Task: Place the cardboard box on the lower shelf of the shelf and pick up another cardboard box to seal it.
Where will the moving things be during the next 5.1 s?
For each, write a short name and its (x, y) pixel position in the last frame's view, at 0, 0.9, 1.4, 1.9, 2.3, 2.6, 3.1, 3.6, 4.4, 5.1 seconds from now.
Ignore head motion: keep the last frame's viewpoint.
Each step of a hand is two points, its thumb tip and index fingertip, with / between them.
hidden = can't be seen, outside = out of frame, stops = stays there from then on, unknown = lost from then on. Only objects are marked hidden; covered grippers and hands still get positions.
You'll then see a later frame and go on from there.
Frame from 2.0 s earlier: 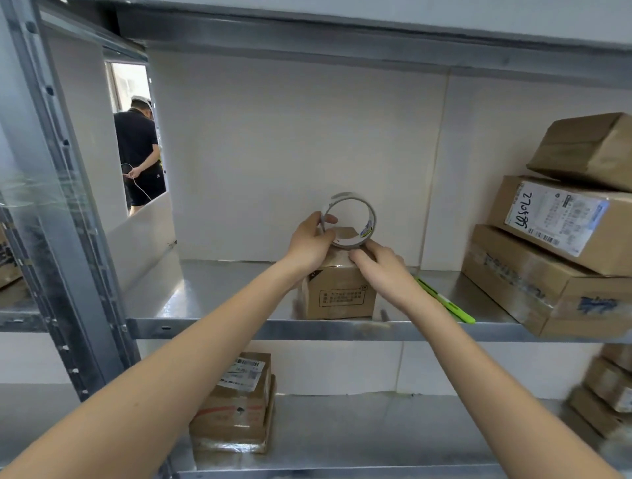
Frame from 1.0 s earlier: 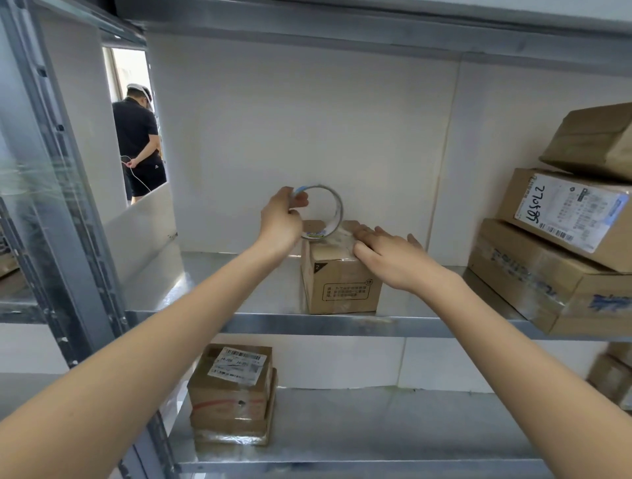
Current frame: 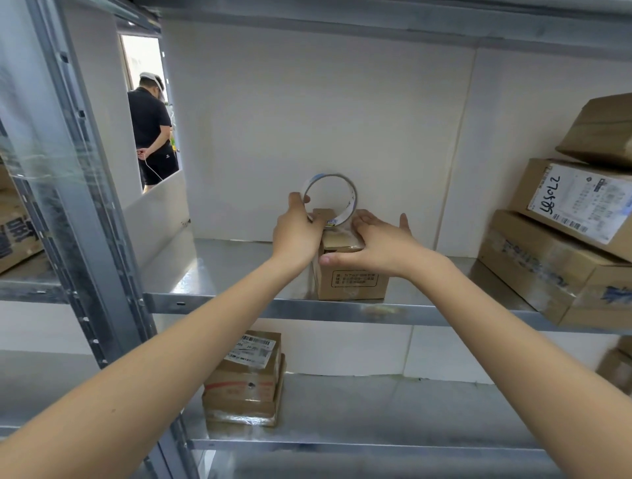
roll of clear packing tape: (330, 201) (308, 204) (295, 213) (289, 236) (289, 237) (290, 237) (298, 233) (368, 195) (358, 196) (337, 197)
left hand: (317, 213)/(307, 202) (288, 218)/(289, 208) (276, 215)/(278, 212) (282, 245)/(280, 235) (283, 245)/(278, 236) (284, 246)/(279, 239) (289, 236)/(288, 232) (356, 178)/(357, 184) (348, 159)/(353, 183) (380, 167)/(370, 184)
right hand: (320, 256)/(343, 225) (307, 246)/(326, 218) (309, 247)/(345, 224) (309, 248)/(352, 228) (310, 242)/(335, 217) (311, 241)/(321, 223) (316, 253)/(353, 212) (369, 232)/(365, 242) (353, 229)/(364, 224) (351, 228)/(370, 224)

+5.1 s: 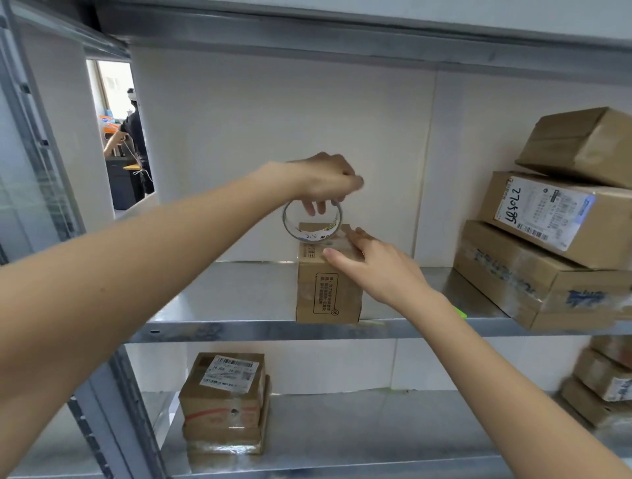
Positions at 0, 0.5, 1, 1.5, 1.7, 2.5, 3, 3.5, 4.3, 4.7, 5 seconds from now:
roll of clear packing tape: (312, 215) (307, 215) (306, 215) (306, 216) (305, 217) (303, 217) (306, 219) (303, 220) (300, 219) (282, 241) (279, 240)
small cardboard box with barcode label: (329, 278) (328, 279) (330, 277) (330, 277) (330, 277) (330, 277) (330, 277) (330, 277) (325, 281) (317, 286) (317, 286)
green utility knife: (459, 312) (459, 312) (431, 298) (412, 288) (402, 243) (372, 230) (373, 233) (411, 241) (415, 279) (418, 305) (418, 305)
left hand: (352, 185)/(343, 202) (339, 224)/(328, 237) (341, 221)/(335, 228) (337, 219)/(335, 227) (336, 221)/(333, 231) (336, 217)/(332, 229) (337, 210)/(336, 218) (333, 216)/(330, 232) (332, 208)/(330, 223) (282, 203)/(299, 211) (275, 209)/(295, 205)
right hand: (326, 247)/(346, 241) (327, 245)/(346, 235) (338, 230)/(353, 216) (419, 292)/(425, 296) (403, 247)/(402, 244) (371, 229)/(368, 230) (373, 231)/(371, 233) (423, 242)/(413, 240) (311, 267)/(338, 260) (337, 207)/(334, 195) (297, 202)/(300, 189)

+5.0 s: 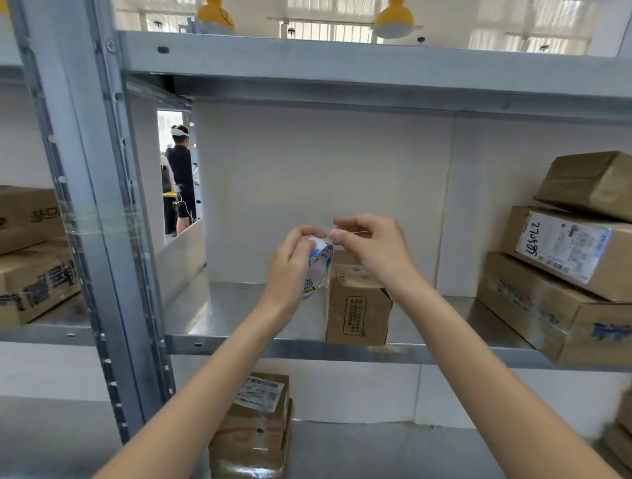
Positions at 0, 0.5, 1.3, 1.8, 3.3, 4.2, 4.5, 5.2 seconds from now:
roll of clear packing tape: (317, 265) (308, 233) (283, 222) (249, 255) (232, 298) stops
small cardboard box with barcode label: (358, 301) (358, 301) (358, 301) (358, 301) (353, 293) (340, 304) (339, 304) (336, 301)
left hand: (312, 238)/(329, 235) (323, 243)/(320, 228) (310, 226)/(319, 223) (266, 265)/(269, 275) (345, 257)/(349, 251) (325, 253)/(318, 270) (321, 257)/(319, 275) (321, 257)/(320, 274)
right hand: (330, 232)/(333, 221) (313, 228)/(312, 230) (306, 217)/(339, 200) (303, 257)/(346, 244) (347, 263)/(353, 253) (366, 260)/(377, 279) (341, 236)/(350, 241) (326, 303)/(339, 272)

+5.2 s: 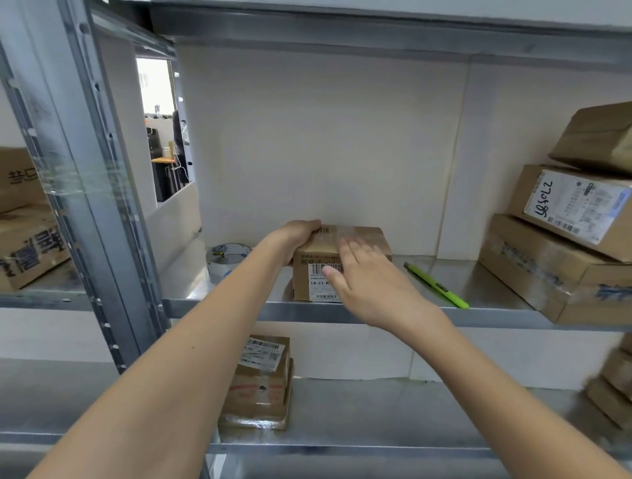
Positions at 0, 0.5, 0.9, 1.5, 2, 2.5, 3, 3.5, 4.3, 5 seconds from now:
small cardboard box with barcode label: (338, 264) (345, 265) (346, 250) (348, 250) (360, 249) (343, 248) (347, 246) (348, 247) (351, 285) (335, 398)
left hand: (320, 220)/(320, 238) (313, 209)/(314, 209) (330, 204)/(323, 218) (324, 202)/(324, 217) (325, 191)/(324, 202) (338, 204)/(328, 211) (338, 203)/(330, 212) (346, 211)/(322, 214) (302, 293)/(310, 285) (288, 412)/(295, 404)
right hand: (327, 266)/(341, 235) (373, 216)/(371, 237) (374, 190)/(381, 210) (317, 284)/(347, 238) (367, 218)/(389, 197) (348, 194)/(359, 173) (333, 271)/(353, 236) (392, 240)/(409, 223) (408, 293)/(411, 278) (373, 416)/(376, 406)

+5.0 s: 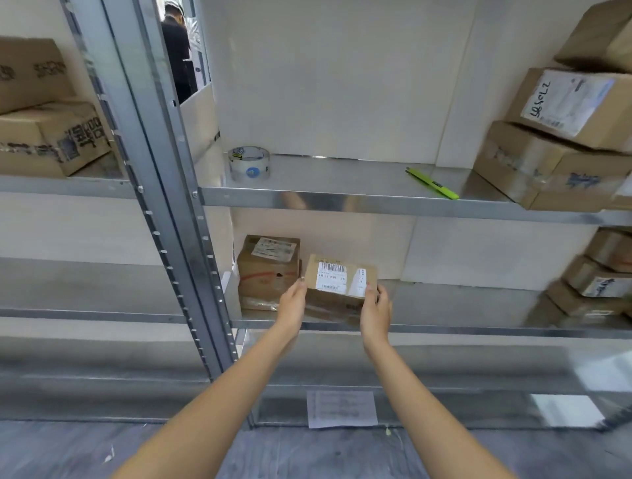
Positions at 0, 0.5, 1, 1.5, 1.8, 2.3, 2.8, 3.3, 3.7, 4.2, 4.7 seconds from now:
small cardboard box with barcode label: (339, 286) (332, 288) (324, 287) stops
long plain cardboard box: (600, 38) (600, 38) (600, 38) (600, 38) (600, 38) (600, 38) (600, 38) outside outside (417, 26) (348, 133)
left hand: (304, 281)/(309, 280) (314, 281)/(309, 286) (319, 277)/(311, 286) (341, 283)/(338, 298) (375, 283)/(371, 292) (534, 116)/(542, 124) outside/(600, 1) outside outside outside (281, 86)/(276, 103)
right hand: (371, 286)/(374, 283) (361, 277)/(360, 278) (350, 274)/(352, 274) (382, 259)/(376, 262) (457, 216)/(439, 236) outside outside outside outside outside/(512, 10) (427, 98)/(418, 115)

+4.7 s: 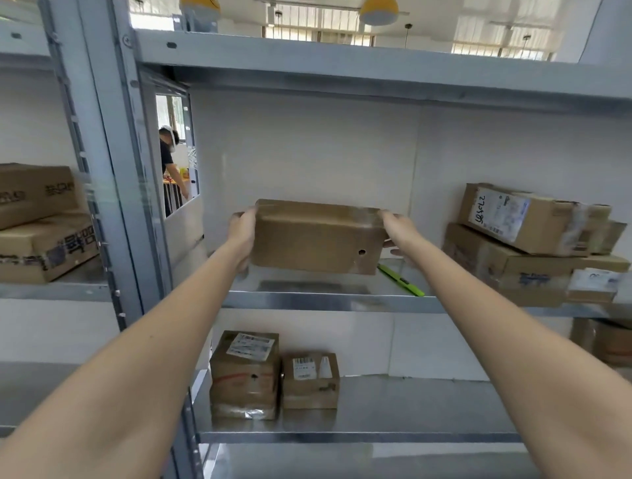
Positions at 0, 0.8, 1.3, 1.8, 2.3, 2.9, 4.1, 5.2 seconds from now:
roll of clear packing tape: (221, 265) (221, 265) (221, 264) (220, 264) (324, 201) (349, 224) (369, 283) (366, 287)
long plain cardboard box: (318, 237) (316, 248) (316, 258) (312, 261) (318, 259) stops
left hand: (256, 203)/(254, 214) (261, 232)/(259, 231) (250, 228)/(249, 249) (222, 272)/(222, 262) (335, 193)/(337, 200) (363, 209)/(366, 220) (371, 251)/(387, 270) (368, 262)/(381, 267)
right hand: (382, 210)/(378, 222) (358, 240)/(370, 235) (372, 235)/(367, 259) (369, 237)/(367, 261) (354, 194)/(348, 200) (356, 206)/(352, 204) (358, 217)/(359, 217) (352, 236)/(354, 235)

